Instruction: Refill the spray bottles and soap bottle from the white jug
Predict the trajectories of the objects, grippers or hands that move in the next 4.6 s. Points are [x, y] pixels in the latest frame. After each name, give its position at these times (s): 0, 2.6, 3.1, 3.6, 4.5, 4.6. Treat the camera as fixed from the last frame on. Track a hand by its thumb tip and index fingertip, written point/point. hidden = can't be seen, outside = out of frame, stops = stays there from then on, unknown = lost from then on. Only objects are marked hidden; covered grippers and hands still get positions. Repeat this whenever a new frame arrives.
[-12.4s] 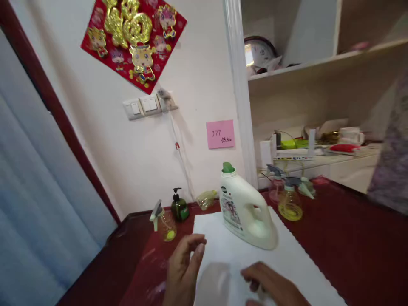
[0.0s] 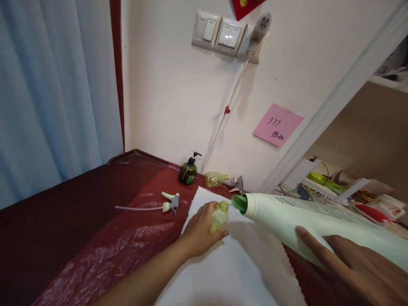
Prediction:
left hand: [225, 233]/[220, 206] [226, 232]/[220, 205] [226, 233]/[221, 205] [225, 229]/[219, 204] [226, 222]/[217, 199] [226, 222]/[216, 199]

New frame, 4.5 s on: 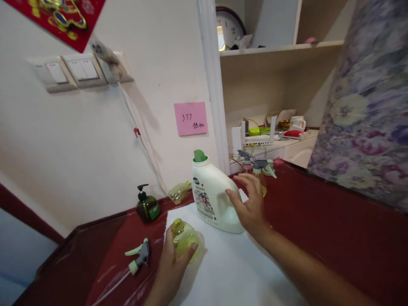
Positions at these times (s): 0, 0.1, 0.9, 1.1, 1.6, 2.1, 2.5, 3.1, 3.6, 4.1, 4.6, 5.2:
yellow spray bottle body: [186, 240] [188, 240] [183, 242] [184, 242] [184, 242] [184, 240] [185, 240] [185, 240] [185, 240] [188, 251] [185, 257] [181, 262]
gray and pale green spray head: [140, 254] [140, 254] [141, 253] [140, 254] [85, 194] [151, 201] [165, 212] [167, 211] [171, 212] [174, 219] [174, 220] [176, 222]
left hand: [193, 240]/[180, 222] [193, 240]/[180, 222] [145, 259]/[147, 250] [141, 265]/[144, 258] [106, 201]/[104, 197] [161, 205]/[159, 200] [174, 219]/[169, 211] [178, 218]/[172, 210] [179, 222]/[175, 212] [180, 224]/[179, 213] [186, 225]/[175, 220] [187, 230]/[180, 222]
right hand: [226, 191]/[231, 181] [219, 202]/[220, 189] [184, 240]/[183, 224] [184, 240]/[183, 223] [184, 240]/[183, 222] [183, 240]/[182, 225] [183, 240]/[182, 228] [183, 239]/[182, 226] [184, 240]/[183, 224] [182, 219]/[164, 214] [175, 222]/[177, 217] [176, 224]/[176, 220]

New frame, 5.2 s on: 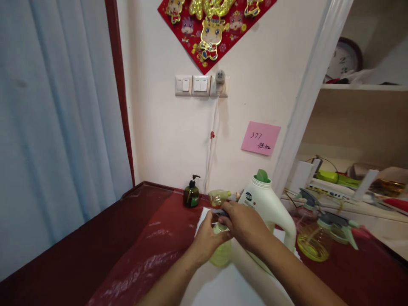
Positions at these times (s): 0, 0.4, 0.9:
left hand: [234, 228]/[225, 218] [226, 223]/[227, 224] [228, 224]/[226, 222]

